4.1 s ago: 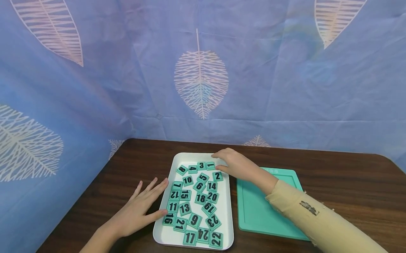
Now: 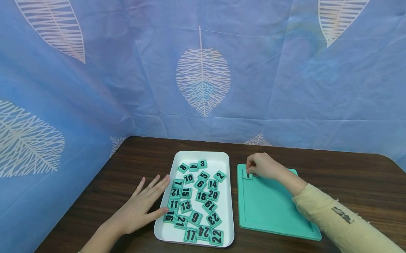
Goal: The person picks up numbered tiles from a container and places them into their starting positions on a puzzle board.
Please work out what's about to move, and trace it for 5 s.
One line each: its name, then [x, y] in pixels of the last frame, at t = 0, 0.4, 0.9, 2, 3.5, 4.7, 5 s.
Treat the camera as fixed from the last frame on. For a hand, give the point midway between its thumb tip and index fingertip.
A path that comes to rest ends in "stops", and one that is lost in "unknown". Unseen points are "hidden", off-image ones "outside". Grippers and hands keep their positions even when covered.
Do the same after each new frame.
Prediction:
teal number 2 tile: [219, 176] [219, 176] [219, 176] [218, 177] [225, 166] [258, 175] [257, 175]
right hand: [252, 172] [252, 171] [251, 172] [221, 176] [227, 167] [259, 176] [258, 177]

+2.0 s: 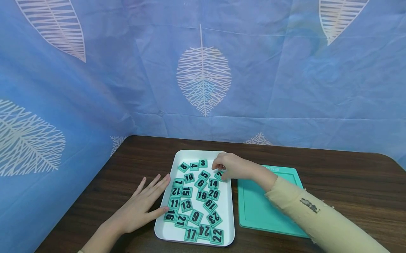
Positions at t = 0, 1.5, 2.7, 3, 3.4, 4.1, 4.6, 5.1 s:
teal number 2 tile: [219, 175] [226, 164] [259, 173] stops
right hand: [222, 174] [229, 165] [260, 174] [259, 175] [259, 174] [258, 172] [240, 162] [215, 160]

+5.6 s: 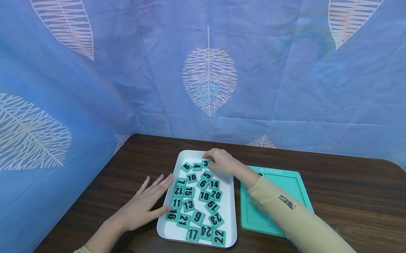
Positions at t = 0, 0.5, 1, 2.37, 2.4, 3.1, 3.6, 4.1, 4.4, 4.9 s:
teal number 3 tile: [206, 164] [208, 166] [208, 168] [245, 167] [248, 168] [272, 177] stops
right hand: [210, 162] [210, 167] [213, 169] [250, 167] [253, 167] [276, 177] stops

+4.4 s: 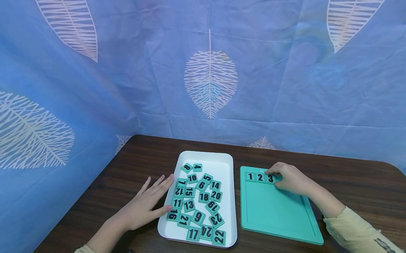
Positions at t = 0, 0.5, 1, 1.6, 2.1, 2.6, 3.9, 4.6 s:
teal number 4 tile: [198, 168] [198, 168] [198, 168] [198, 168] [198, 168] [198, 168] [205, 169] [210, 169]
right hand: [275, 178] [274, 179] [274, 179] [264, 168] [224, 162] [206, 171] [209, 168] [213, 171]

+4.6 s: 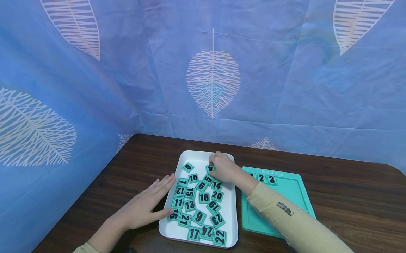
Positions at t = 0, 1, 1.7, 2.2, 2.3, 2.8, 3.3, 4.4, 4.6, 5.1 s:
teal number 4 tile: [211, 169] [245, 166] [283, 177] [288, 182] [288, 182] [286, 183] [284, 183] stops
right hand: [214, 171] [246, 168] [283, 172] [290, 178] [290, 178] [289, 180] [288, 181] [288, 179] [288, 178] [251, 167]

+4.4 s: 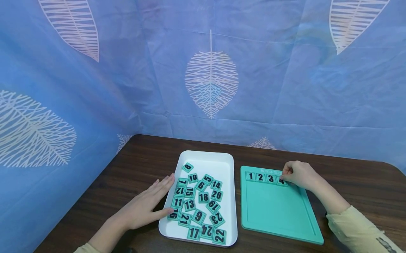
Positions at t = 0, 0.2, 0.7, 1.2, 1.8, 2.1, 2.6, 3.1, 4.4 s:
teal number 5 tile: [207, 180] [207, 180] [207, 180] [207, 180] [208, 179] [210, 180] [211, 182] [213, 178] [287, 172]
right hand: [287, 178] [286, 177] [250, 166] [216, 171] [212, 179] [213, 181] [215, 181] [219, 178] [292, 169]

